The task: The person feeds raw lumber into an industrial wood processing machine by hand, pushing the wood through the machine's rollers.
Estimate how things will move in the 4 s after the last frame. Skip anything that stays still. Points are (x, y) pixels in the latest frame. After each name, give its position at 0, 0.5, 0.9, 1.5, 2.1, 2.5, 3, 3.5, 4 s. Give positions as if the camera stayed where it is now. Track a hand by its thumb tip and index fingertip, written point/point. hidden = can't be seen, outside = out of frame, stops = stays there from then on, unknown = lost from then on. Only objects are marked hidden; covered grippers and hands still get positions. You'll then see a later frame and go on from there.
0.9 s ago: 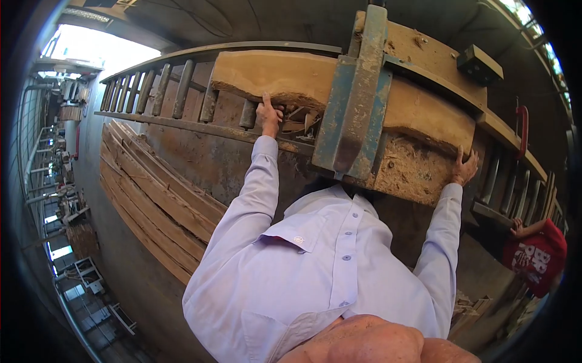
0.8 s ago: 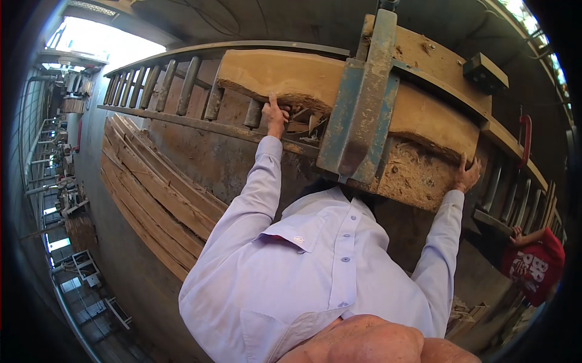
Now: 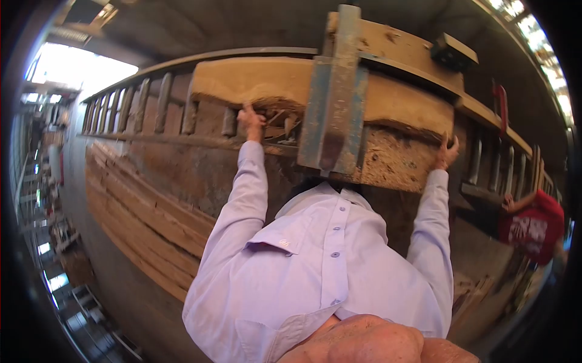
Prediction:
long rough-edged wooden plank: (286, 83) (285, 77) (281, 77) (278, 86) (296, 99) (305, 101) (376, 105) (385, 105) (387, 102)
left hand: (244, 99)/(252, 111) (244, 92)/(250, 103) (239, 92)/(246, 103) (251, 104)/(257, 108) (288, 117)/(291, 119) (246, 104)/(238, 105) (274, 108)/(275, 100) (286, 126)/(290, 123) (283, 116)/(283, 110)
right hand: (447, 135)/(456, 136) (401, 112)/(396, 110) (405, 133)/(403, 134) (482, 192)/(480, 191) (416, 143)/(416, 136) (393, 141)/(407, 133) (416, 140)/(432, 142) (445, 141)/(458, 145) (446, 138)/(458, 143)

